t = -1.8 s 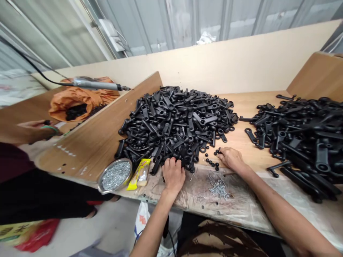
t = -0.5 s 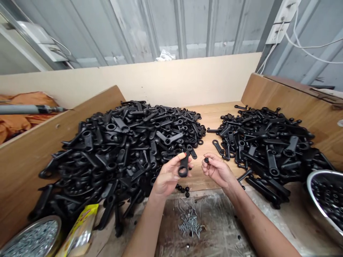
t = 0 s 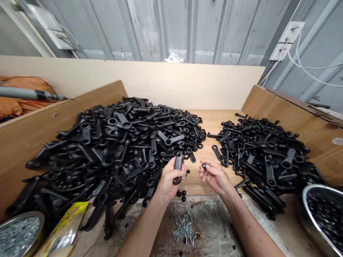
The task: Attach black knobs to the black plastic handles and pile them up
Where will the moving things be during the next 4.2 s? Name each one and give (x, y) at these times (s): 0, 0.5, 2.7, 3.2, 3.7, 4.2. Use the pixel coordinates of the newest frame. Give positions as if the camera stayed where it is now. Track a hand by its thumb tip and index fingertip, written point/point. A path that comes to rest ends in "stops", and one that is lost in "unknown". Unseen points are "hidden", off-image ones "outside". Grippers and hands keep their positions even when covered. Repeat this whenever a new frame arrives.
black plastic handle: (178, 167) (195, 171) hidden (233, 176) stops
left hand: (186, 172)/(184, 159) (195, 173)/(198, 167) outside (54, 255)/(58, 233) unknown
right hand: (206, 167)/(202, 164) (201, 168)/(198, 166) (205, 173)/(208, 170) (207, 173)/(207, 171) (191, 195)/(190, 197) (186, 195)/(184, 195)

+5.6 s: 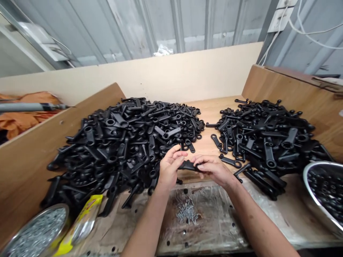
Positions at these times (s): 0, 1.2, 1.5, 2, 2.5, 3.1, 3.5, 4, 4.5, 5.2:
black plastic handle: (187, 166) (190, 174) (183, 169) (184, 170) (188, 169) (188, 165) (189, 164) (193, 165) (191, 164) (227, 155)
left hand: (183, 158)/(180, 147) (197, 176)/(198, 180) (192, 171)/(193, 174) (191, 175)/(192, 178) (195, 174)/(198, 175) (189, 167)/(192, 164) (187, 167)/(189, 161) (193, 166)/(191, 163) (189, 169)/(191, 167) (185, 163)/(183, 155)
right hand: (199, 169)/(196, 166) (191, 169)/(186, 169) (195, 166)/(190, 162) (193, 172)/(186, 168) (195, 165)/(192, 163) (192, 160)/(192, 161) (192, 161)/(190, 161) (194, 161)/(193, 162) (194, 160)/(194, 165) (234, 158)/(229, 157)

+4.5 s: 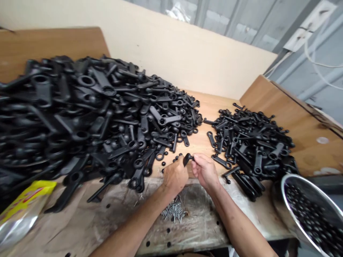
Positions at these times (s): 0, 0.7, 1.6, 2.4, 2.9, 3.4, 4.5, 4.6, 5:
black plastic handle: (186, 159) (222, 156) hidden hidden hidden hidden hidden hidden hidden
black plastic handle: hidden hidden hidden (175, 180) (158, 150) (171, 150) (182, 159) stops
small black knob: hidden hidden hidden hidden (181, 155) (187, 154) (192, 157) stops
left hand: (184, 164)/(185, 162) (185, 158)/(182, 149) (202, 185)/(200, 183) (183, 186)/(187, 180) (169, 150)/(170, 144) (182, 154)/(178, 155) (185, 164)/(190, 159) (184, 164)/(189, 158) (183, 165)/(186, 160)
right hand: (194, 157)/(193, 162) (229, 161)/(224, 158) (171, 149)/(173, 151) (179, 178)/(174, 182) (185, 160)/(182, 154) (185, 157)/(184, 156) (193, 157)/(190, 155) (194, 157)/(191, 155) (193, 157)/(190, 158)

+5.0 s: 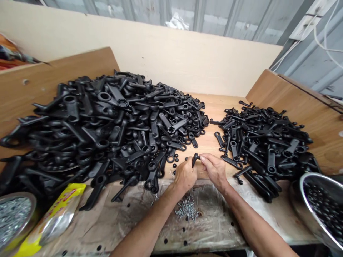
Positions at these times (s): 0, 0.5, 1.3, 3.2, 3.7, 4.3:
black plastic handle: (194, 161) (217, 149) hidden hidden hidden hidden
left hand: (193, 166)/(196, 161) (200, 163)/(192, 147) (211, 189)/(216, 185) (195, 160)/(192, 158) (197, 163)/(198, 162) (194, 163)/(197, 163)
right hand: (202, 157)/(199, 159) (225, 151)/(220, 150) (201, 151)/(199, 148) (195, 163)/(193, 160) (197, 164)/(195, 159) (198, 161)/(194, 158)

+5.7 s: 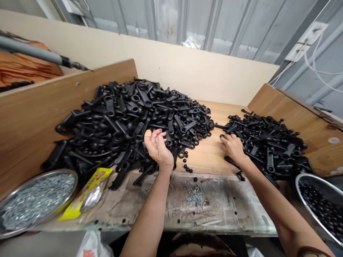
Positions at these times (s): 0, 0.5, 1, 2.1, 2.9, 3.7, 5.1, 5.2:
black plastic handle: hidden hidden (138, 182) (198, 150) (202, 159) (206, 159) stops
small black knob: hidden hidden hidden (213, 158) (223, 150) (213, 157) (214, 158) (215, 159)
left hand: (160, 138)/(151, 130) (155, 146)/(154, 140) (139, 184)/(139, 175) (205, 153)/(203, 152) (210, 160)/(205, 150) (212, 166)/(212, 158) (211, 169)/(212, 163) (210, 169)/(212, 162)
right hand: (221, 144)/(220, 144) (196, 181)/(198, 181) (210, 163)/(206, 159) (216, 159)/(210, 158) (226, 152)/(222, 148) (216, 157)/(211, 155) (217, 155)/(210, 156) (219, 152)/(213, 152)

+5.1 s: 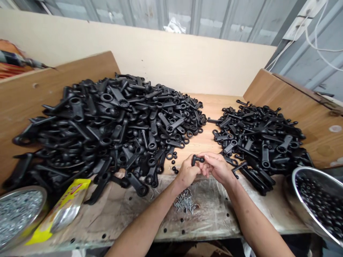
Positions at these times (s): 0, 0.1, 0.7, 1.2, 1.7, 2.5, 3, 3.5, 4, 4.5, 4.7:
black plastic handle: (194, 161) (195, 161) (197, 168) (199, 174) hidden hidden hidden hidden hidden hidden hidden
black plastic handle: hidden hidden hidden hidden hidden hidden hidden (187, 150) (185, 156) (180, 149) (178, 147)
small black knob: hidden hidden hidden hidden hidden hidden (183, 170) (193, 161) (204, 151) (195, 163) (195, 164)
left hand: (200, 171)/(201, 164) (199, 171)/(202, 163) (208, 179)/(209, 177) (207, 169)/(202, 161) (143, 198)/(139, 186) (122, 211)/(137, 192) (129, 191)/(141, 179) (193, 155)/(191, 149) (188, 156)/(191, 161) (184, 151)/(185, 156) (185, 151)/(186, 153)
right hand: (205, 156)/(198, 157) (207, 152)/(202, 151) (206, 160)/(202, 152) (202, 188)/(197, 182) (249, 126)/(253, 127) (192, 180)/(190, 182) (183, 172)/(183, 173) (210, 152)/(208, 149) (202, 153)/(201, 148) (194, 167)/(192, 166) (194, 168)/(193, 165)

